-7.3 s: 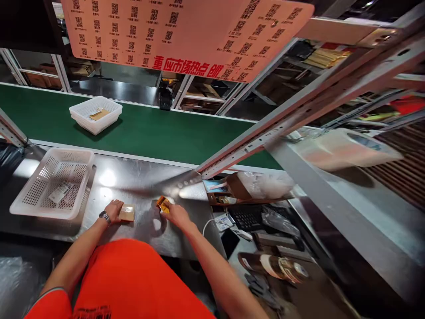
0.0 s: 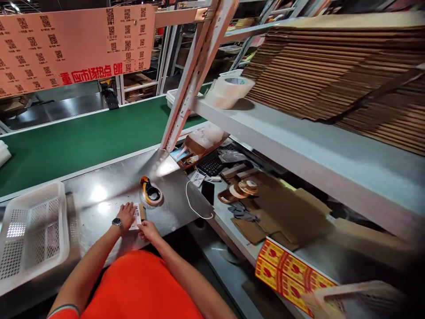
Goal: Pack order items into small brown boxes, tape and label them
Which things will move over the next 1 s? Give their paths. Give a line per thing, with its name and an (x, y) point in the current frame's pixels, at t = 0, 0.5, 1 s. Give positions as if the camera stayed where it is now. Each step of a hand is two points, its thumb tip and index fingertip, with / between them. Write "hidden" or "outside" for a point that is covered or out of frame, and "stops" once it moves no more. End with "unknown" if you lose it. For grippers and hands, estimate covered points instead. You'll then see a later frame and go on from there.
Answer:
left hand: (132, 218)/(136, 209) (138, 220)/(137, 204) (140, 213)/(135, 202)

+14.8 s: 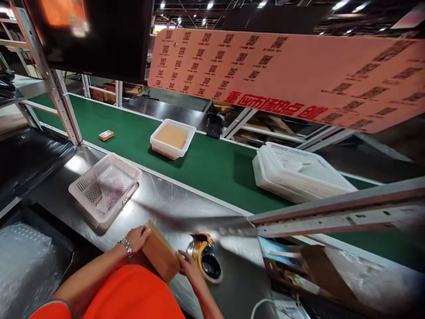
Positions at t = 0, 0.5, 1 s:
brown folding cardboard box: (160, 253) (163, 243) (161, 239)
item in clear plastic bag: (112, 187) (112, 187) (110, 197)
right hand: (174, 248)/(175, 251) (184, 260)/(184, 251) (180, 241)/(183, 233)

